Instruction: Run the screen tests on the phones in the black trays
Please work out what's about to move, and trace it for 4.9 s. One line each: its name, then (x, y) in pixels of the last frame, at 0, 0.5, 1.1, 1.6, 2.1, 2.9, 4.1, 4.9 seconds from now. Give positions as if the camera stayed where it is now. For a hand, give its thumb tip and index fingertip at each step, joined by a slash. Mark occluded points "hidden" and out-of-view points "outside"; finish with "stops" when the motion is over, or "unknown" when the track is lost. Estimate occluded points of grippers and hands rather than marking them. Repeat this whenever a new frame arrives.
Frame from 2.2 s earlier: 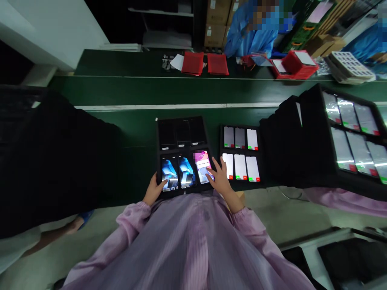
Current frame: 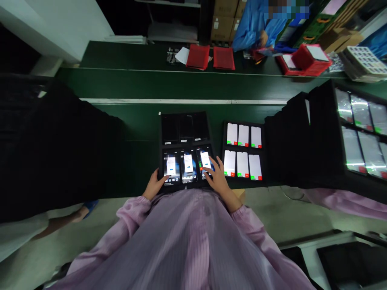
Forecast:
left hand: (166, 174)/(160, 166) (164, 172)/(160, 167) (165, 167)/(162, 162) (164, 166)/(162, 163) (165, 160)/(162, 158) (163, 169)/(161, 165) (162, 175)/(161, 170) (166, 182)/(161, 171)
right hand: (204, 172)/(200, 168) (191, 172)/(188, 167) (199, 166)/(194, 163) (202, 161)/(200, 156) (192, 163)/(189, 159) (208, 170)/(204, 166) (195, 172)/(190, 170) (204, 175)/(198, 175)

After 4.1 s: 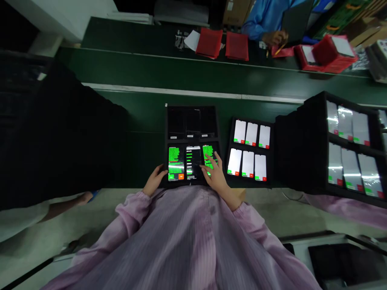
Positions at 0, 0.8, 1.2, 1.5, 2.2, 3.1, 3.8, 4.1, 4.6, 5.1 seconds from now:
left hand: (166, 169)/(166, 163) (170, 176)/(165, 164) (169, 174)/(165, 165) (167, 172)/(165, 164) (167, 172)/(166, 164) (166, 169)/(164, 161) (184, 127)/(169, 114) stops
right hand: (200, 169)/(195, 166) (209, 173)/(203, 172) (210, 176)/(206, 176) (216, 172)/(210, 174) (214, 171)/(209, 172) (212, 168)/(206, 167) (205, 135)/(210, 132) (200, 129)/(211, 124) (200, 129)/(209, 120) (196, 131)/(196, 125)

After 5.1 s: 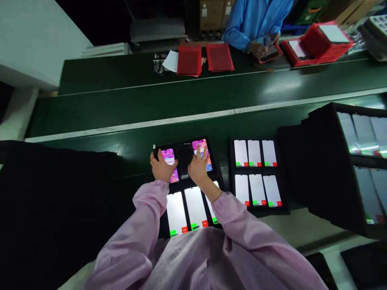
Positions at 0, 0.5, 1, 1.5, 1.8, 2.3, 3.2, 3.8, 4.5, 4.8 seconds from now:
left hand: (175, 160)/(158, 149) (176, 160)/(160, 148) (176, 159)/(158, 147) (176, 159)/(158, 146) (175, 158)/(156, 147) (166, 163)/(157, 159) (168, 181)/(159, 172) (170, 176)/(160, 169) (160, 168)/(157, 164) (159, 166)/(158, 164)
right hand: (191, 163)/(191, 155) (189, 166)/(188, 162) (189, 163)/(190, 157) (190, 163)/(191, 158) (187, 167)/(185, 162) (208, 165)/(202, 164) (189, 180)/(186, 175) (209, 176)/(205, 171) (180, 168)/(178, 163) (184, 166)/(182, 161)

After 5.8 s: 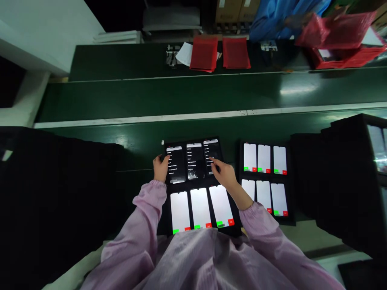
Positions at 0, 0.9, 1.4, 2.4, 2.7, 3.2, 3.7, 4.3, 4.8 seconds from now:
right hand: (211, 163)/(206, 159) (209, 158)/(205, 152) (196, 173)/(192, 169) (195, 162)/(192, 158) (195, 161)/(193, 157) (211, 160)/(208, 154) (213, 157)/(210, 151) (214, 173)/(210, 168) (204, 178)/(201, 171)

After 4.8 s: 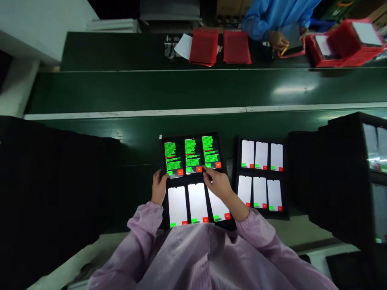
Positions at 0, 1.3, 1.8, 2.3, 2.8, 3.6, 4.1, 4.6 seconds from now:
black tray of six phones: (195, 179) (195, 179) (195, 179) (195, 179) (197, 181) (262, 180) stops
black smartphone: (218, 202) (218, 202) (218, 202) (218, 202) (222, 199) (279, 200) (277, 197) (277, 197)
left hand: (164, 172)/(164, 169) (166, 171)/(162, 165) (164, 170)/(163, 167) (162, 190)/(163, 189) (162, 192)/(168, 191) (235, 203)/(234, 194) (184, 223)/(182, 213) (175, 221)/(174, 212)
right hand: (202, 173)/(199, 167) (199, 178)/(194, 176) (205, 173)/(202, 168) (236, 191)/(231, 194) (233, 198)/(228, 207) (301, 211)/(285, 209) (272, 225)/(270, 223) (266, 194)/(277, 198)

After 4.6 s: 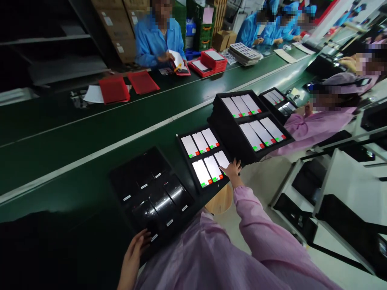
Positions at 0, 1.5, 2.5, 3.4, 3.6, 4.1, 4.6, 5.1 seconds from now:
black smartphone: (223, 162) (226, 164) (224, 165) (221, 162) (224, 165) (225, 188) (226, 188) (230, 162)
left hand: (143, 232)/(146, 230) (160, 215)/(160, 217) (159, 215)/(159, 218) (159, 218)/(158, 220) (161, 209)/(161, 212) (213, 202)/(216, 179) (214, 212)/(221, 184) (203, 224)/(210, 211)
right hand: (218, 164)/(228, 163) (221, 170)/(231, 164) (221, 171)/(229, 166) (214, 165)/(223, 163) (217, 165)/(219, 169) (236, 186)/(213, 189) (233, 185)/(212, 191) (223, 166)/(228, 164)

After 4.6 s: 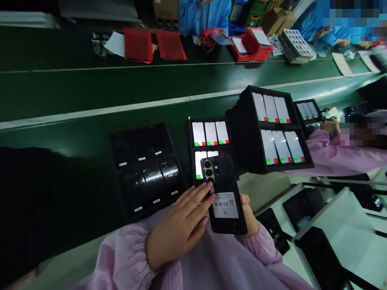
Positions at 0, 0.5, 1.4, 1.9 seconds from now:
black smartphone: (223, 195) (234, 166) (225, 164) (225, 164)
left hand: (203, 216)/(220, 192) (187, 219)/(198, 208) (172, 209)/(179, 200) (172, 211)/(179, 202)
right hand: (232, 196)/(207, 191) (225, 167)/(230, 167) (229, 169)/(230, 168) (232, 177)/(233, 173)

